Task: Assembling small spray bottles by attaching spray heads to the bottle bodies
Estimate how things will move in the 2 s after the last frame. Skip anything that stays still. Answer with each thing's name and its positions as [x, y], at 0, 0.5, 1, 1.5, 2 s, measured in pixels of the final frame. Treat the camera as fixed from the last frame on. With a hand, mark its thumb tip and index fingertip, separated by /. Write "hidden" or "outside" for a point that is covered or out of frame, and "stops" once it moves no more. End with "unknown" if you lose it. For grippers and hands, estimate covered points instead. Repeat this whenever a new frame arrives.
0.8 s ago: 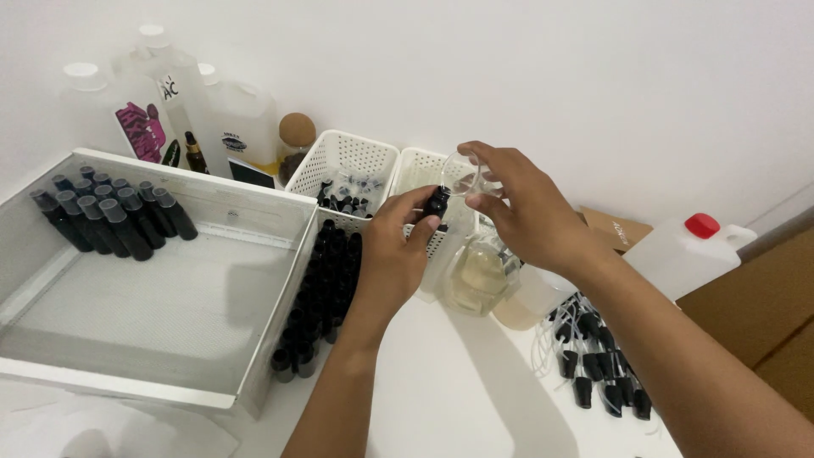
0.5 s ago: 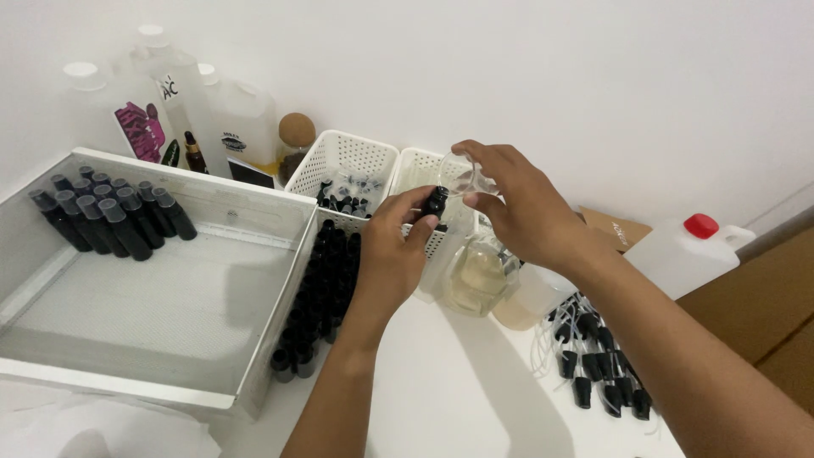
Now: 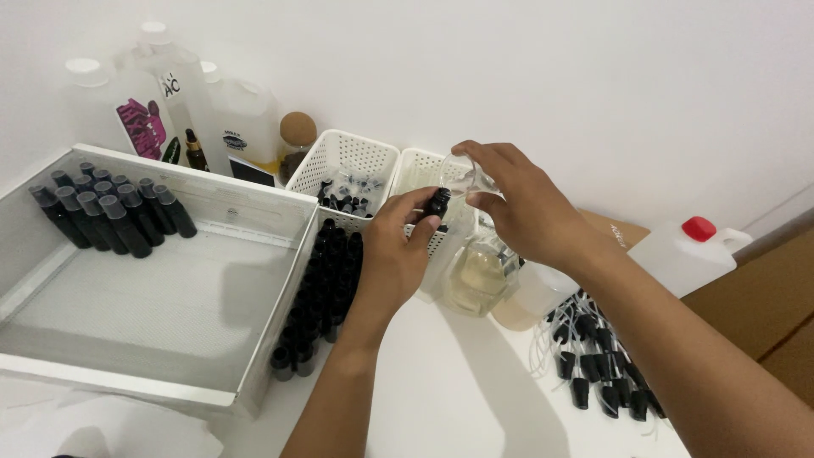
right hand: [472, 196]/[460, 147] [472, 197]/[459, 147] [468, 196]/[452, 147] [469, 194]/[448, 146] [466, 191]/[442, 147]

